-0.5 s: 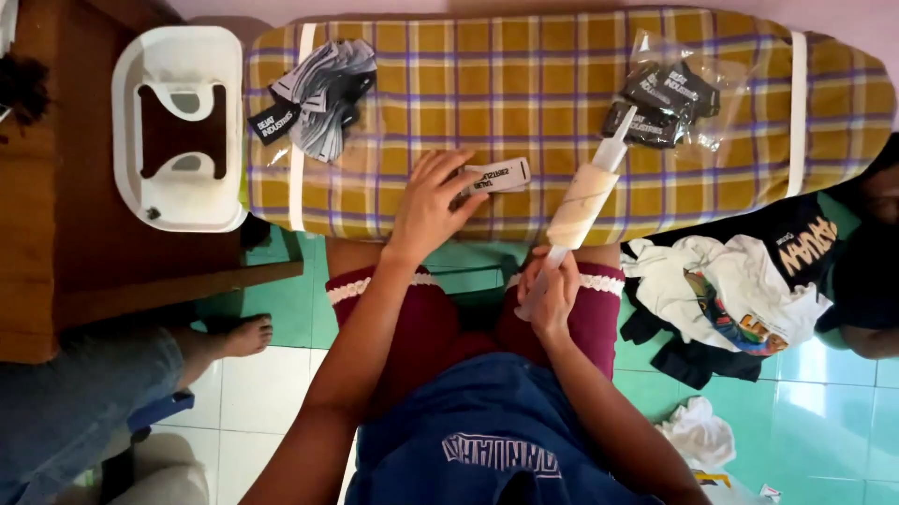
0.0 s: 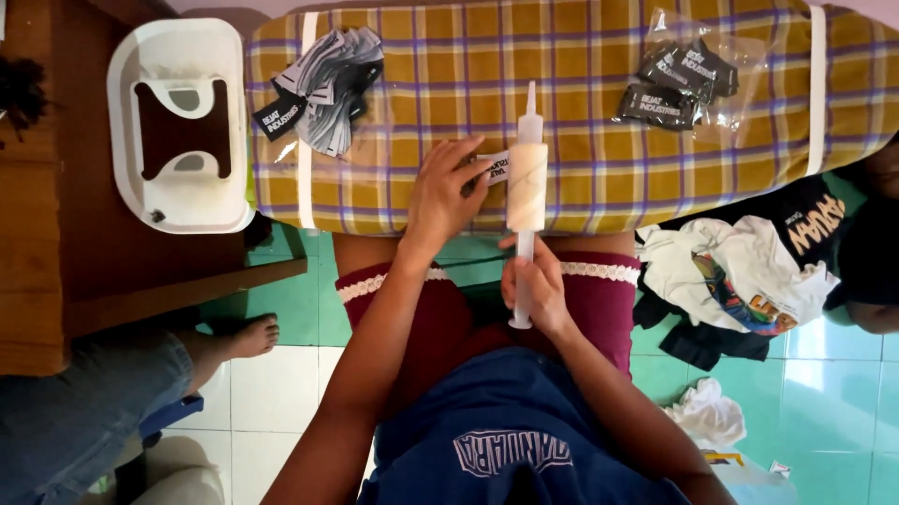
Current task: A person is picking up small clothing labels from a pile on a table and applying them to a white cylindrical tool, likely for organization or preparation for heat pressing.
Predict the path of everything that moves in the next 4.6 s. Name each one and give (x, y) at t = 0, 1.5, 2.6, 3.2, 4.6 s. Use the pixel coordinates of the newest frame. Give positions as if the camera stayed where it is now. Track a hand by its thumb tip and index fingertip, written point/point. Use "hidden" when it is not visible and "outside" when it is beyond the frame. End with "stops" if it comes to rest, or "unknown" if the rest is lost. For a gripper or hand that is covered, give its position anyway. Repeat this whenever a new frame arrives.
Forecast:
lint roller with translucent handle: (527, 201) (604, 191) (613, 193) (495, 206) (501, 209)
small stack of grey clothing labels: (496, 168) (530, 167) (495, 154) (460, 162) (472, 183)
left hand: (490, 174)/(492, 166) (508, 159)/(543, 162) (484, 159)/(476, 151) (453, 168)/(460, 142) (470, 185)/(475, 166)
right hand: (519, 257)/(502, 247) (579, 237)/(561, 231) (581, 239)/(567, 232) (501, 259)/(480, 241) (507, 269)/(489, 253)

